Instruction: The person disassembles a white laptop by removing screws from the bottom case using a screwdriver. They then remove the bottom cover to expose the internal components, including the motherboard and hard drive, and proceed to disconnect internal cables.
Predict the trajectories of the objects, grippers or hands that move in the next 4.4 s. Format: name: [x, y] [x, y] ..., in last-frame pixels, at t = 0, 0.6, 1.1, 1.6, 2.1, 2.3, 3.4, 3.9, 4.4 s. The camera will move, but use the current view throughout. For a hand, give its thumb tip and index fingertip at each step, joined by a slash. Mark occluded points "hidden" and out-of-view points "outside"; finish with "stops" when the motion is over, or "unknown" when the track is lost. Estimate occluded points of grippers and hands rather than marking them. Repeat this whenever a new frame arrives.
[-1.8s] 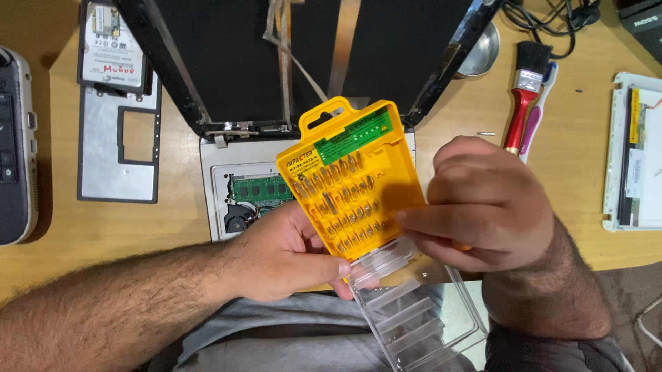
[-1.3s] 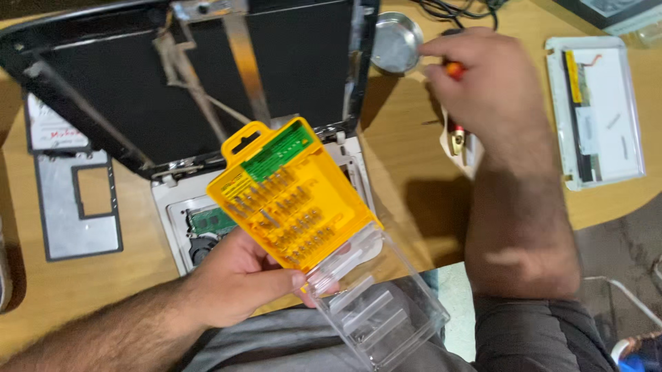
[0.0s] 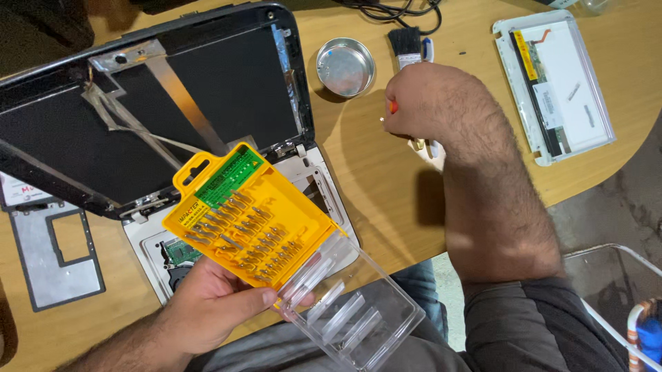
yellow screwdriver bit case with clear lid: [281, 248] [284, 245] [296, 241] [292, 243] [264, 250] [269, 249] [273, 264] [267, 265] [266, 251]
orange and red screwdriver: [392, 106] [375, 168] [328, 197] [284, 186] [264, 192] [271, 188] [294, 231] [289, 213] [273, 200]
left hand: [279, 296]/[298, 267] [284, 297]/[303, 272] [290, 289]/[307, 256] [289, 295]/[303, 251] [284, 292]/[303, 254] [285, 293]/[300, 254] [284, 311]/[297, 271] [282, 303]/[294, 277] [281, 300]/[297, 274]
right hand: [404, 120]/[407, 128] [334, 157]/[323, 154] [292, 202]/[278, 181] [253, 193]/[231, 197] [228, 208]/[214, 195] [234, 206]/[219, 195] [251, 230]/[234, 225] [244, 214]/[232, 213] [227, 206]/[220, 202]

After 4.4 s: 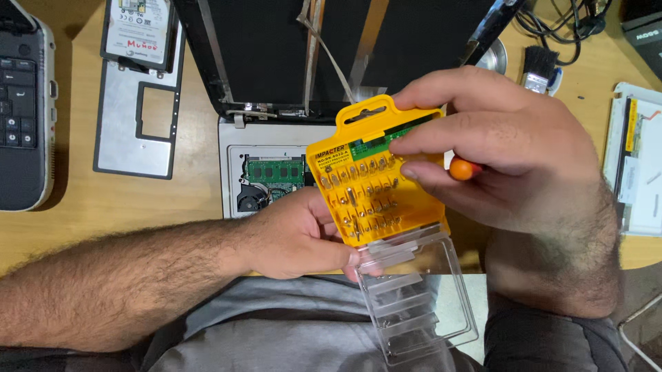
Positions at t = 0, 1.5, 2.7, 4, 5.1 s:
yellow screwdriver bit case with clear lid: [391, 212] [376, 205] [387, 216] [387, 249] [396, 254]
orange and red screwdriver: [464, 168] hidden [485, 202] [474, 241] [477, 248]
left hand: [365, 262]/[388, 244] [356, 276]/[373, 251] [364, 262]/[388, 235] [360, 274]/[397, 236] [362, 283]/[396, 239]
right hand: [402, 154]/[398, 147] [353, 222]/[373, 207] [424, 163]/[427, 167] [428, 227]/[419, 185] [442, 222]/[439, 197]

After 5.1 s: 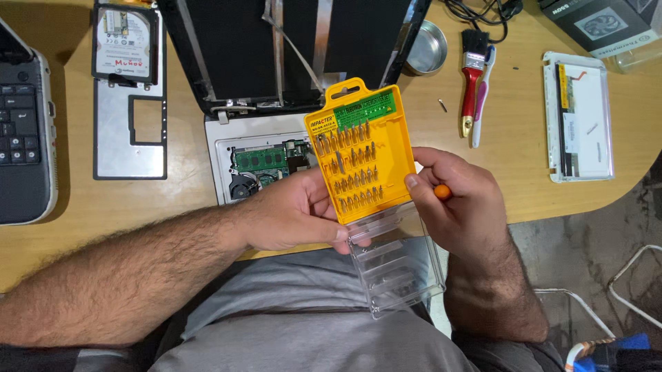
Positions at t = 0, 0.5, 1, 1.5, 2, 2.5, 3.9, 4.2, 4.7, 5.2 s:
yellow screwdriver bit case with clear lid: [369, 188] [430, 188] [532, 158] [605, 200] [532, 157] [511, 141] [528, 134] stops
orange and red screwdriver: [442, 191] [494, 193] [582, 167] [660, 220] [582, 161] [553, 136] [450, 252] [450, 230] [414, 198] [434, 111]
white laptop with exposed motherboard: [295, 109] [295, 109] [295, 109] [295, 109] [295, 109] [295, 109] outside [246, 156] [306, 116] [300, 118]
left hand: [351, 238]/[375, 198] [342, 240]/[374, 181] [350, 236]/[382, 185] [361, 227]/[385, 185] [346, 229]/[374, 174] [191, 66]/[181, 33] outside [63, 114]/[81, 135] [201, 62]/[209, 46] outside
right hand: [410, 175]/[404, 156] [465, 176]/[464, 160] [566, 160]/[559, 152] [635, 209]/[627, 197] [568, 154]/[558, 146] [544, 132]/[539, 125] [415, 249]/[413, 237] [415, 226]/[414, 208] [395, 192]/[400, 171] [426, 111]/[427, 93]

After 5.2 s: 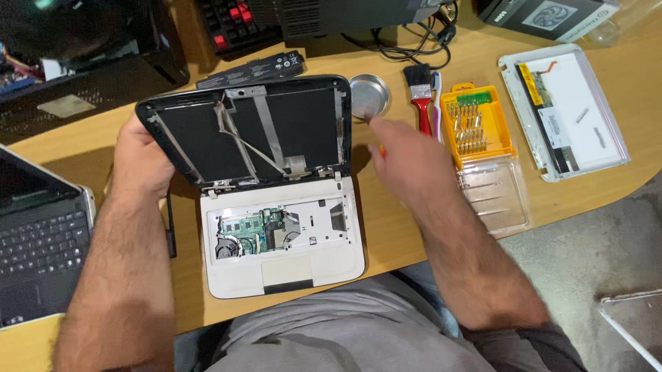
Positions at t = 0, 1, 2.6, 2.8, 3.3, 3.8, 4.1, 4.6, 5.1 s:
orange and red screwdriver: [383, 151] [487, 122] hidden hidden [478, 128] [423, 132] [457, 107] [438, 123] [407, 150]
white laptop with exposed motherboard: [271, 184] [271, 184] [273, 188] [273, 187] [251, 198] [192, 216] [255, 188] [267, 185] [274, 184]
small round metal dish: [367, 97] [464, 80] [372, 114] stops
red paintbrush and pink toothbrush: [426, 109] [426, 109] [424, 113] [420, 107] [474, 88] [420, 106] [412, 118] stops
black laptop battery: [251, 70] [244, 84] [263, 86] [263, 86] [263, 86] [263, 86] hidden hidden hidden
left hand: [158, 121]/[168, 115] [199, 85]/[189, 103] [198, 169]/[197, 150] [197, 168]/[199, 151] [141, 174]/[136, 173] [95, 216]/[90, 223] [154, 171]/[154, 150] [187, 167]/[191, 158] [177, 192]/[155, 190]
right hand: [373, 153]/[373, 136] [455, 113]/[460, 108] [418, 140]/[435, 133] [431, 136]/[434, 129] [468, 127]/[480, 109] [426, 141]/[431, 133] [451, 110]/[444, 109] [454, 127]/[445, 111] [350, 150]/[362, 147]

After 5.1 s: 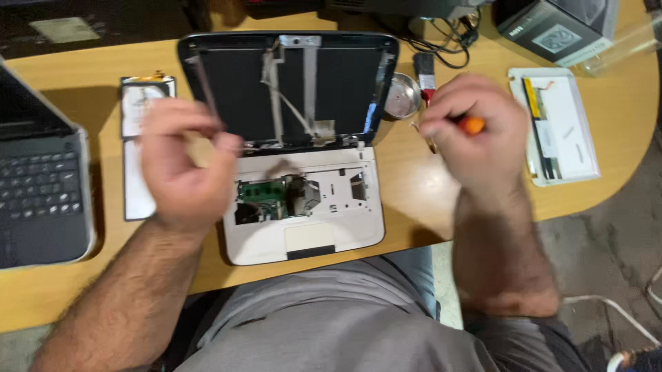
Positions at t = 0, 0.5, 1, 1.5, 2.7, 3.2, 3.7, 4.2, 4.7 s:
orange and red screwdriver: [472, 125] [330, 159] [328, 164] [351, 151] [403, 246] [385, 270] [385, 271] [382, 271] [377, 270]
flat-tip metal screwdriver bit: [416, 126] [293, 166] [293, 167] [291, 155] [360, 226] [353, 253] stops
left hand: [233, 134]/[216, 126] [293, 166]/[291, 160] [290, 166]/[289, 163] [285, 156]/[283, 151] [322, 246]/[338, 207] [302, 266]/[313, 219] [314, 264]/[332, 218] [321, 263]/[338, 220] [330, 262]/[347, 212]
right hand: [411, 119]/[424, 118] [296, 164]/[301, 160] [292, 165]/[298, 165] [408, 150]/[369, 146] [386, 247]/[397, 243] [372, 270]/[378, 269] [372, 271]/[380, 272] [367, 269]/[376, 268] [364, 271]/[371, 267]

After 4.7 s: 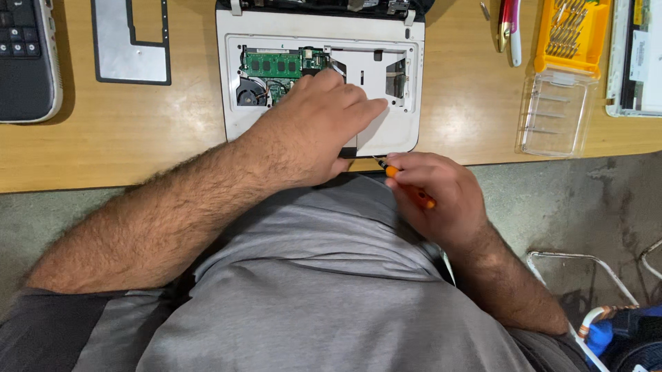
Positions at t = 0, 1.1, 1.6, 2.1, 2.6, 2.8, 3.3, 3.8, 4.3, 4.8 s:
orange and red screwdriver: [407, 183] [409, 187] [404, 184] [402, 196] [404, 192] [404, 188] [407, 183] [428, 182] [452, 182] [422, 150]
white laptop with exposed motherboard: [321, 41] [321, 41] [321, 41] [321, 41] [319, 39] [319, 39] [317, 37] [317, 36] [321, 27] [324, 17]
flat-tip metal screwdriver bit: [376, 159] [380, 161] [377, 161] [378, 162] [381, 157] [383, 155] [387, 152] [403, 152] [424, 150] hidden
left hand: [346, 171]/[378, 111] [353, 165]/[379, 108] [357, 162]/[382, 109] [363, 158]/[379, 114] [369, 157]/[368, 109] [373, 156]/[368, 108] [379, 154]/[367, 103] [379, 155]/[369, 103] [383, 153]/[374, 104] [378, 161]/[370, 111]
right hand: [389, 183]/[400, 178] [391, 184]/[406, 183] [386, 181]/[391, 186] [386, 187]/[403, 196] [390, 184]/[401, 190] [394, 181]/[387, 179] [406, 185]/[391, 171] [423, 186]/[409, 178] [429, 202]/[426, 173] [424, 159]/[425, 153]

